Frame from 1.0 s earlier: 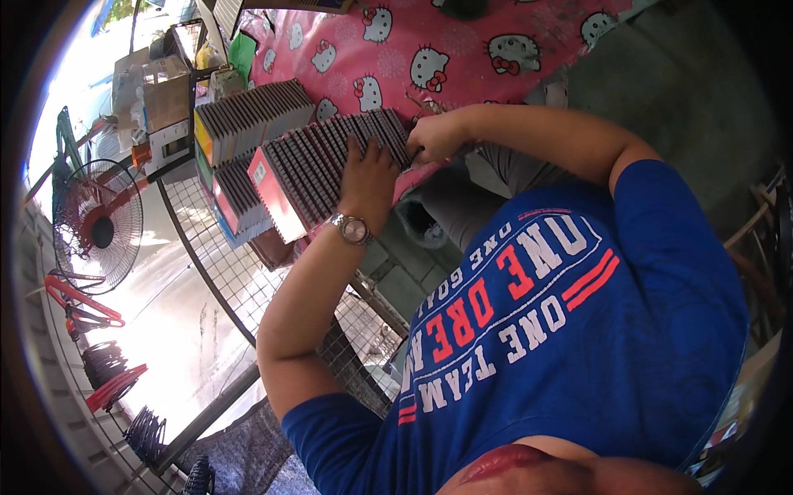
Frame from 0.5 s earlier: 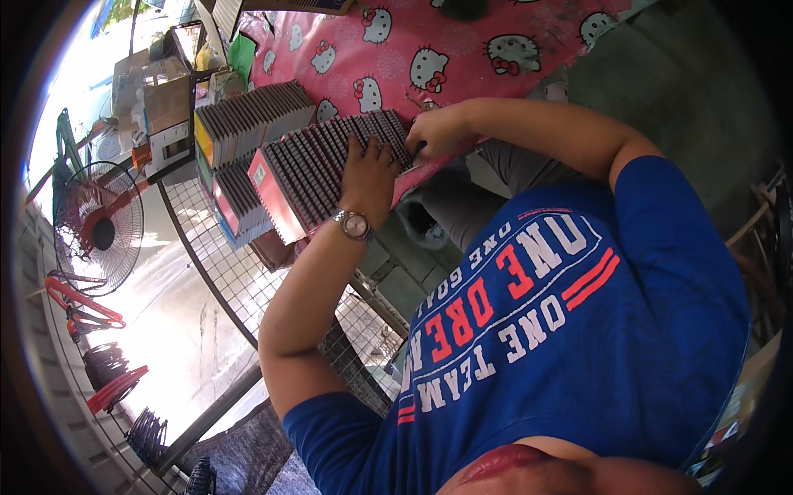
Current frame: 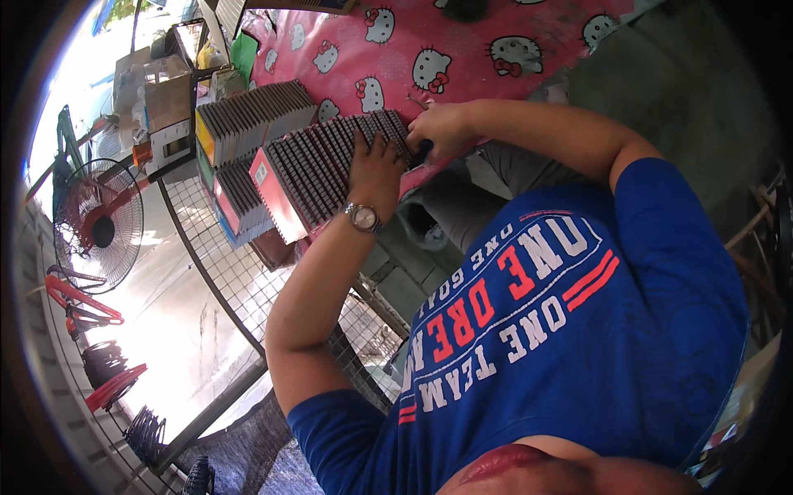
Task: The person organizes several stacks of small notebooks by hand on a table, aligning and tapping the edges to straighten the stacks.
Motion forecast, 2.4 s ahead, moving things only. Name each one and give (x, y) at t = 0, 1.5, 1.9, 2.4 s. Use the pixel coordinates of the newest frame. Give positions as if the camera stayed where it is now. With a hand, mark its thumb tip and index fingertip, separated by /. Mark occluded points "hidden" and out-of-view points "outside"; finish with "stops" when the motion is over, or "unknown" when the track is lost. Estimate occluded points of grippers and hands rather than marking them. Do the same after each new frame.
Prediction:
left hand: (390, 173)/(398, 157) (400, 174)/(408, 148) (407, 174)/(415, 147) (409, 179)/(414, 148)
right hand: (433, 168)/(418, 154) (435, 160)/(421, 150) (431, 155)/(423, 142) (443, 155)/(430, 141)

